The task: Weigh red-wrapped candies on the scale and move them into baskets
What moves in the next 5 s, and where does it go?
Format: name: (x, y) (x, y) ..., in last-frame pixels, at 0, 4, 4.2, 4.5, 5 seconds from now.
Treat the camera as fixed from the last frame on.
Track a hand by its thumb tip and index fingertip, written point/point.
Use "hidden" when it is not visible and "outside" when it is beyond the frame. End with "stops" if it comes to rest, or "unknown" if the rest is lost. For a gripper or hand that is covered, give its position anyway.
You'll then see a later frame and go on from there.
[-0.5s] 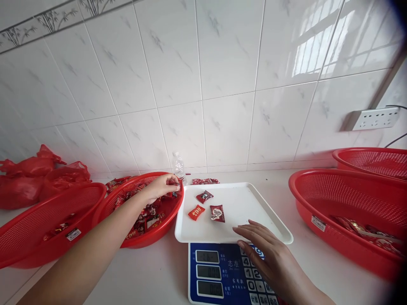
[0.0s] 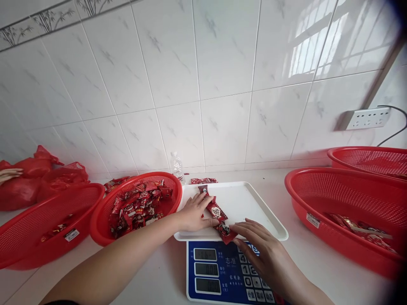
small red and black candy: (203, 191) (201, 199) (201, 199) (201, 199) hidden
dark red and black candy: (225, 231) (218, 223) stops
red and white wrapped candy: hidden hidden (153, 209) (162, 187) (203, 216)
right hand: (236, 239)/(228, 230) (228, 252)/(219, 235) stops

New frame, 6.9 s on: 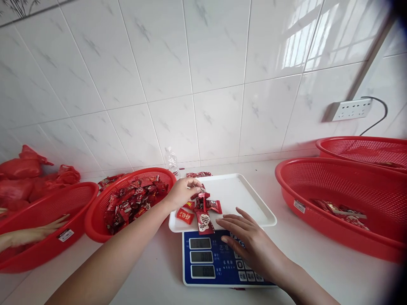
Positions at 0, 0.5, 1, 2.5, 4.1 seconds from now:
maroon candy with white label: (204, 223) (208, 219) (208, 215) (212, 208) hidden
dark red and black candy: (214, 206) (214, 206) (214, 206) (219, 198) hidden
red and white wrapped candy: (201, 195) (200, 191) (200, 190) (210, 190) hidden
left hand: (202, 189)/(203, 188) (209, 226)/(206, 192) (192, 223)/(193, 204) (223, 216)/(220, 194) (84, 197)/(71, 200)

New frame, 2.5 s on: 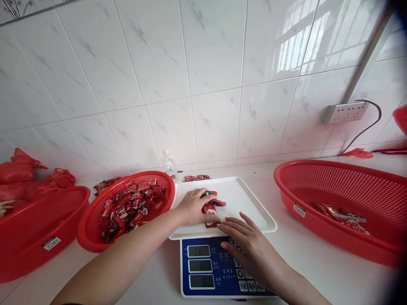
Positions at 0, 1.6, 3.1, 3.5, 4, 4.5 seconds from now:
red and yellow candy packet: hidden hidden hidden (148, 193) (196, 193) (208, 197)
red candy with round white logo: hidden hidden hidden hidden (195, 209) (203, 216)
maroon candy with white picture: hidden hidden hidden hidden (210, 206) (220, 211)
left hand: (222, 221)/(219, 198) (77, 203)/(63, 206) unknown

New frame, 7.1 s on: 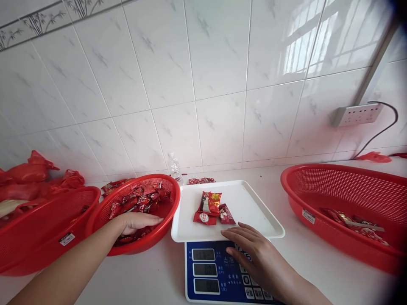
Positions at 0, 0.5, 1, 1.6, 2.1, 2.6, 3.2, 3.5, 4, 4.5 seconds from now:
small orange-red candy: hidden (155, 209) (191, 220) (193, 209) stops
small orange-red candy: hidden hidden (196, 208) (204, 211) stops
long maroon candy packet: hidden hidden hidden hidden hidden hidden (153, 220) (153, 207) (202, 221) (201, 224)
left hand: (165, 221)/(164, 229) (159, 219)/(159, 215) (200, 207)/(199, 196) (198, 194)/(196, 182) (150, 242)/(154, 237) (145, 241)/(148, 239) (150, 226)/(156, 227) (162, 197)/(165, 195) (199, 198)/(203, 195) (191, 205)/(193, 201)

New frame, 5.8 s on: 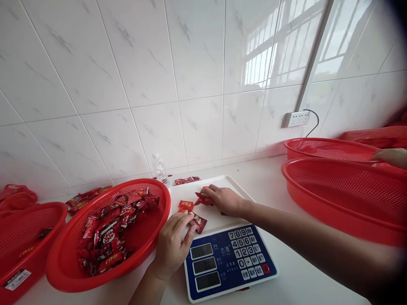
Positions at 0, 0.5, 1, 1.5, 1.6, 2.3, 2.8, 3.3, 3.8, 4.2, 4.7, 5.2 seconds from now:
red and yellow candy packet: (205, 198) (228, 196) (252, 193) (278, 190) stops
small orange-red candy: (186, 206) (186, 206) (186, 206) (186, 206) (186, 206) (185, 212) (235, 167) hidden hidden hidden hidden hidden
small orange-red candy: (202, 207) (202, 207) (202, 207) (202, 207) (209, 190) hidden hidden hidden hidden hidden hidden hidden
left hand: (192, 225)/(195, 218) (192, 225)/(195, 217) (192, 226)/(195, 219) (188, 225)/(187, 210) (184, 225)/(181, 207) (184, 228)/(177, 207) (184, 228)/(179, 207) (186, 228)/(181, 208) (159, 216)/(162, 219) (136, 229)/(135, 207) (142, 223)/(148, 211) (155, 193)/(154, 187)

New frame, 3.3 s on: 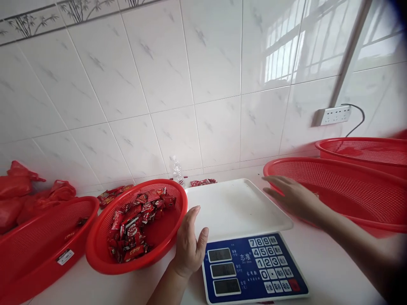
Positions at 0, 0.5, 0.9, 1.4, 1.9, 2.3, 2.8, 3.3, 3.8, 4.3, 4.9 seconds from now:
red packet with white print and edges: hidden hidden hidden (162, 209) (164, 201) (227, 206) stops
handful of red-wrapped candies: hidden hidden hidden hidden hidden hidden (171, 218) (169, 196) (210, 197) (215, 204) (212, 217)
left hand: (203, 229)/(198, 209) (177, 215)/(179, 218) (155, 226)/(154, 205) (161, 220)/(166, 209) (172, 193)/(171, 187) (185, 203)/(184, 201) (170, 236)/(177, 217) (173, 205)/(174, 197) (207, 198)/(205, 187) (209, 192)/(209, 188) (213, 205)/(216, 200)
right hand: (262, 189)/(260, 180) (247, 228)/(238, 218) stops

